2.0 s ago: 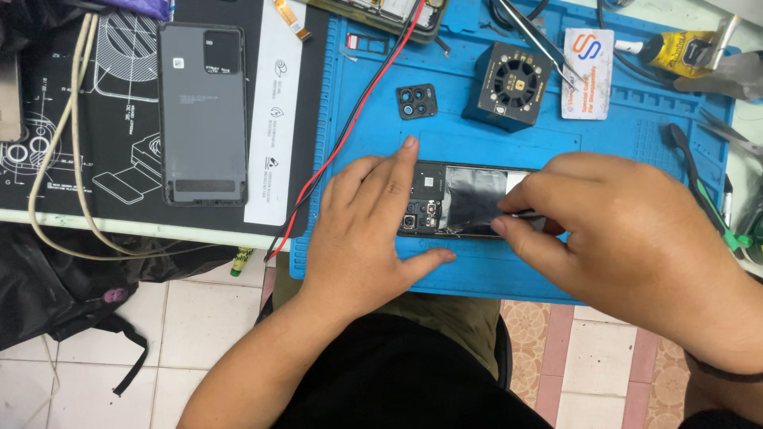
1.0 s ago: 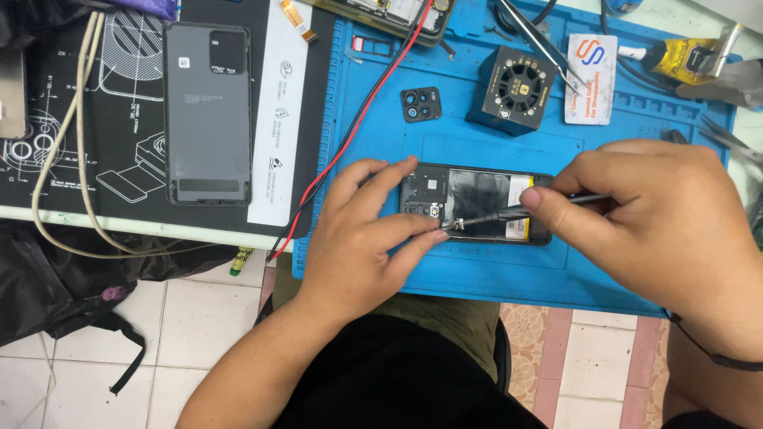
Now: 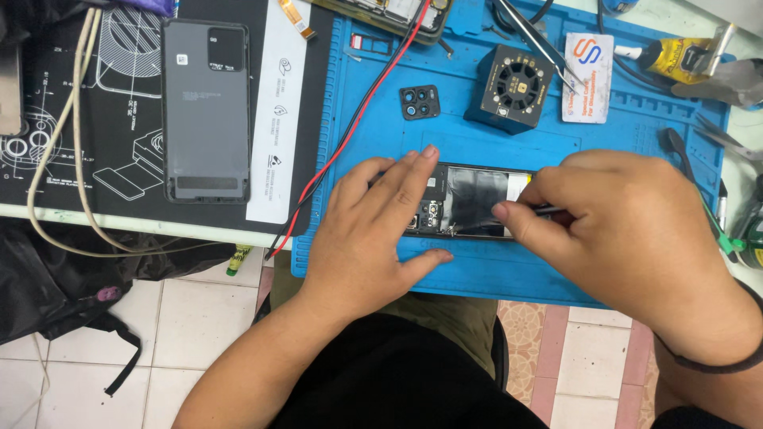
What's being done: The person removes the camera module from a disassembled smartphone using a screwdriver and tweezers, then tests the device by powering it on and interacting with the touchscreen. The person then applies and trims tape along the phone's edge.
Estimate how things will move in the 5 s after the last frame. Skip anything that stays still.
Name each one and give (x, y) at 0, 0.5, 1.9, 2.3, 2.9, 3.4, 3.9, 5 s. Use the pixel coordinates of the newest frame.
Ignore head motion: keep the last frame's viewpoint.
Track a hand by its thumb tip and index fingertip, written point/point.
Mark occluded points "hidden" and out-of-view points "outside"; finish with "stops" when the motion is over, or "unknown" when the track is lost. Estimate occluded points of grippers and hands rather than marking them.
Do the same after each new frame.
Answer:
opened black smartphone: (467, 201) (460, 201) (467, 205) (478, 198) (478, 204) (474, 202) (451, 205) (473, 200)
silver precision screwdriver: (501, 219) hidden hidden (500, 199) (464, 100) (403, 76) (407, 105) (420, 123)
black cube lamp with fan: (510, 88) (510, 88) (510, 88) (510, 88) (510, 88) (510, 88) (510, 88) outside
tiny metal camera bracket: (452, 228) (443, 237) (445, 237) (437, 209) (408, 97) (358, 79) (369, 84) (364, 91)
left hand: (447, 263)/(430, 151) (441, 251)/(422, 144) (440, 270)/(429, 187) (428, 222)/(427, 198) (429, 211)/(403, 156) (426, 212)/(402, 173) (425, 213)/(403, 177) (420, 214)/(398, 179)
right hand: (506, 215)/(535, 211) (480, 248)/(512, 243) (502, 253)/(491, 225) (528, 199)/(522, 185) (479, 108)/(484, 89) (427, 83)/(425, 70) (425, 128)/(422, 107) (582, 35)/outside

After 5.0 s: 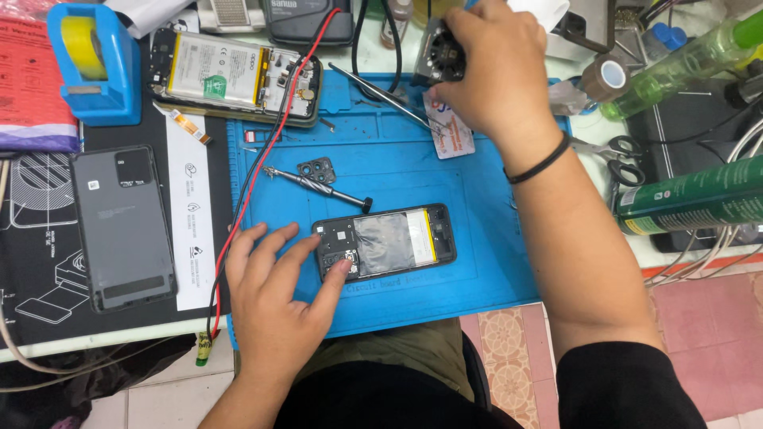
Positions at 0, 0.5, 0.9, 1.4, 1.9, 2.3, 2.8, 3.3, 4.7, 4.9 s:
opened black smartphone: (384, 242) (380, 244) (385, 242) (400, 240) (419, 238) (427, 241) (430, 251) (438, 257) (321, 215) (327, 217)
black cube lamp with fan: (444, 54) (414, 65) (434, 65) stops
curved metal tweezers: (554, 213) (554, 213) (554, 213) (554, 213) (554, 213) (554, 213) (554, 213) (554, 213) (557, 175) (559, 177)
left hand: (342, 266)/(314, 241) (344, 273)/(310, 239) (362, 286)/(323, 224) (324, 275)/(302, 274) (346, 311)/(315, 287) (370, 333)/(285, 264) (373, 336)/(270, 259) (367, 328)/(337, 315) (340, 234)/(319, 187) (342, 237)/(317, 188)
right hand: (435, 93)/(444, 20) (418, 115)/(424, 56) (428, 281)/(414, 206) (517, 233)/(526, 225) (465, 281)/(473, 208) (458, 286)/(454, 209) (459, 290)/(453, 215) (460, 300)/(461, 225) (551, 187)/(555, 171) (547, 169)/(557, 156)

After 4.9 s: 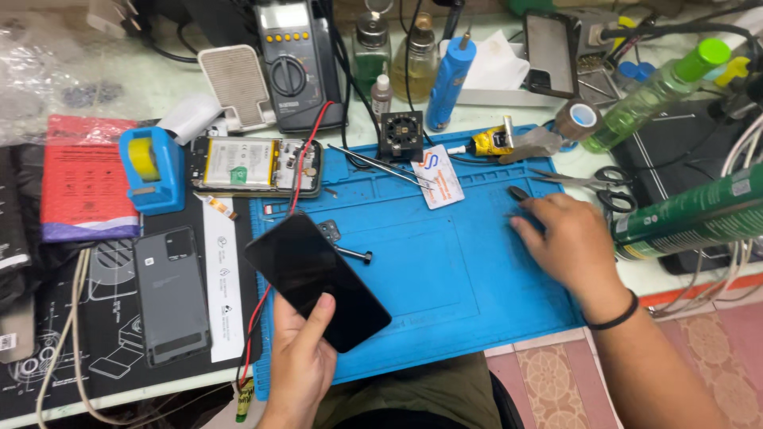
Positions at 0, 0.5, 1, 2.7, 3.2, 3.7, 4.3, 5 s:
opened black smartphone: (317, 282) (321, 284) (313, 290) (321, 289) (334, 282) (328, 283) (334, 279) (340, 269)
left hand: (328, 300)/(306, 257) (326, 296)/(317, 260) (344, 313)/(312, 260) (356, 305)/(318, 260) (363, 295)/(328, 256) (365, 302)/(320, 263) (370, 298)/(334, 275) (366, 277)/(338, 260)

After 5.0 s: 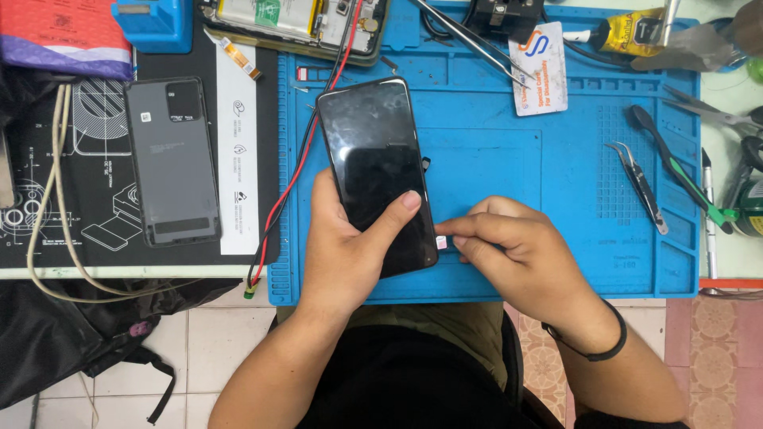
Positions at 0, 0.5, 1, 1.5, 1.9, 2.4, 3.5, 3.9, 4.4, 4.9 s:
opened black smartphone: (377, 179) (365, 180) (356, 191) (357, 191) (364, 190) (376, 194) (376, 191) (382, 194) (379, 193) (449, 238)
SIM tray with white cards: (442, 242) (468, 183) (437, 107) stops
left hand: (411, 197)/(375, 166) (401, 207)/(366, 172) (399, 226)/(361, 186) (398, 226)/(360, 185) (331, 206)/(354, 180) (313, 209)/(362, 181) (316, 213)/(365, 178) (322, 218)/(367, 182) (324, 214)/(366, 182) (249, 242)/(420, 241)
right hand: (462, 241)/(441, 230) (488, 183)/(472, 170) (451, 103)/(466, 101) (452, 179)/(449, 168) (407, 268)/(417, 208) (392, 286)/(395, 217) (422, 285)/(446, 215) (413, 251)/(436, 192) (416, 277)/(428, 216) (531, 204)/(527, 156)

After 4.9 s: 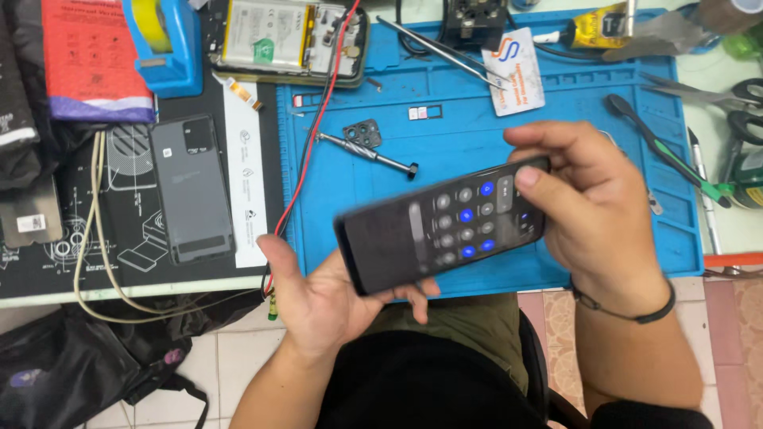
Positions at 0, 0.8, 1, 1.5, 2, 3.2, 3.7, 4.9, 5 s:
opened black smartphone: (444, 224) (418, 196) (401, 192) (401, 195) (403, 198) (418, 207) (418, 204) (420, 217) (420, 215)
left hand: (261, 241)/(415, 228) (355, 217)/(461, 209) (346, 219)/(453, 207) (343, 225)/(457, 216) (349, 228)/(457, 217) (369, 239)/(424, 203) (366, 241)/(427, 211) (371, 239)/(433, 211) (372, 239)/(434, 211)
right hand: (514, 184)/(507, 140) (404, 328)/(431, 249) (405, 326)/(437, 245) (414, 337)/(446, 259) (407, 318)/(438, 244) (383, 296)/(420, 177) (361, 288)/(401, 165) (392, 303)/(436, 178) (390, 306)/(425, 184)

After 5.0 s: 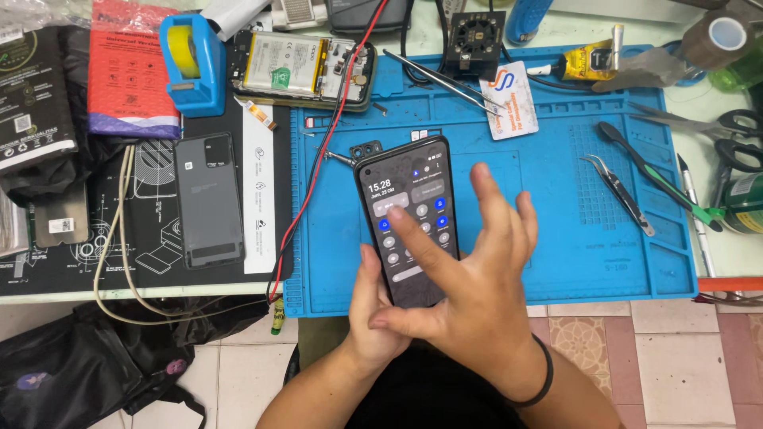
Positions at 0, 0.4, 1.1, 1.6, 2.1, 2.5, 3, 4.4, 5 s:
opened black smartphone: (409, 226) (408, 230) (423, 235) (427, 239) (432, 240) (437, 245) (424, 238) (413, 243) (414, 247)
left hand: (362, 248)/(423, 224) (358, 249)/(438, 235) (362, 246)/(460, 250) (369, 251)/(461, 244) (372, 249)/(460, 243) (375, 249)/(463, 246) (365, 247)/(455, 237) (357, 250)/(436, 232) (360, 250)/(441, 235)
right hand: (371, 310)/(407, 194) (427, 265)/(466, 180) (452, 307)/(458, 254) (459, 303)/(472, 224) (456, 307)/(452, 260) (457, 312)/(468, 237) (461, 298)/(477, 231) (466, 294)/(471, 254) (464, 293)/(467, 257)

